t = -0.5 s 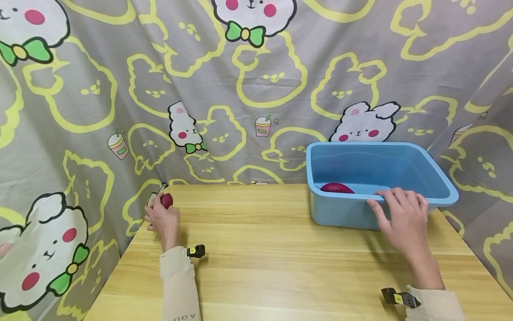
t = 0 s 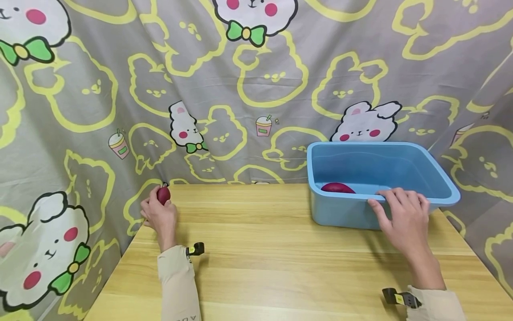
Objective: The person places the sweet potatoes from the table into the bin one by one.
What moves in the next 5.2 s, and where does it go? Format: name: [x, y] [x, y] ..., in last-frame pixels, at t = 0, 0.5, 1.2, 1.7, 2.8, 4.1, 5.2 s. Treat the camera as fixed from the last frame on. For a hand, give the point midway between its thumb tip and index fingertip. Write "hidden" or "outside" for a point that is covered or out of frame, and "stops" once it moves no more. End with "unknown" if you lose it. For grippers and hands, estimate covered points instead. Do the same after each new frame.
purple sweet potato: [163, 200] [163, 196] [164, 192] [166, 188] [182, 181] [201, 178] [214, 177]
left hand: [161, 194] [161, 192] [162, 187] [165, 182] [183, 176] [204, 173] [217, 171]

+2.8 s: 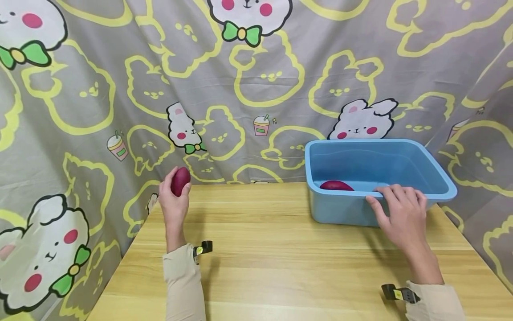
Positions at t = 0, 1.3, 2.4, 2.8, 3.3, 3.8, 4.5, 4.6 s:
purple sweet potato: [180, 182] [199, 178] [212, 177] [216, 177] [221, 177] [228, 177] [234, 178] [235, 178]
left hand: [181, 176] [203, 173] [215, 172] [219, 172] [226, 171] [232, 171] [239, 172] [240, 172]

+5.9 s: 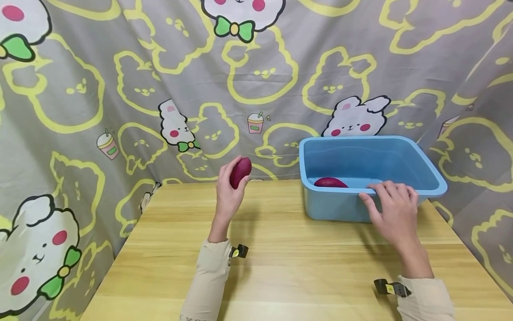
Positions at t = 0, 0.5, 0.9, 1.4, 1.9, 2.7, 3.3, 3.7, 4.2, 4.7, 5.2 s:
purple sweet potato: [240, 173] [246, 172] [251, 172] [254, 170] [261, 168] [271, 163] [283, 162] [292, 163] [300, 162] [314, 165] [319, 168]
left hand: [245, 167] [252, 165] [257, 166] [261, 164] [267, 161] [274, 160] [287, 159] [295, 160] [302, 162] [313, 164] [316, 165]

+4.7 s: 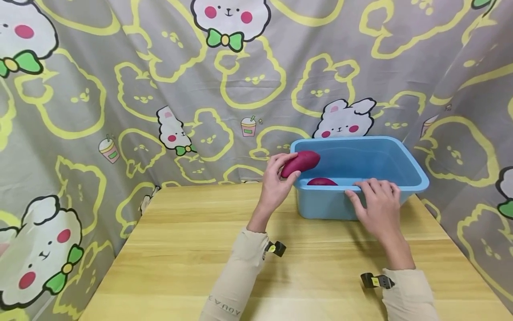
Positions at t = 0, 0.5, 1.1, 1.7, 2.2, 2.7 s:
purple sweet potato: [300, 164] [305, 167] [308, 172] [315, 177] hidden hidden
left hand: [299, 163] [302, 164] [303, 165] [306, 165] [288, 169] [250, 172]

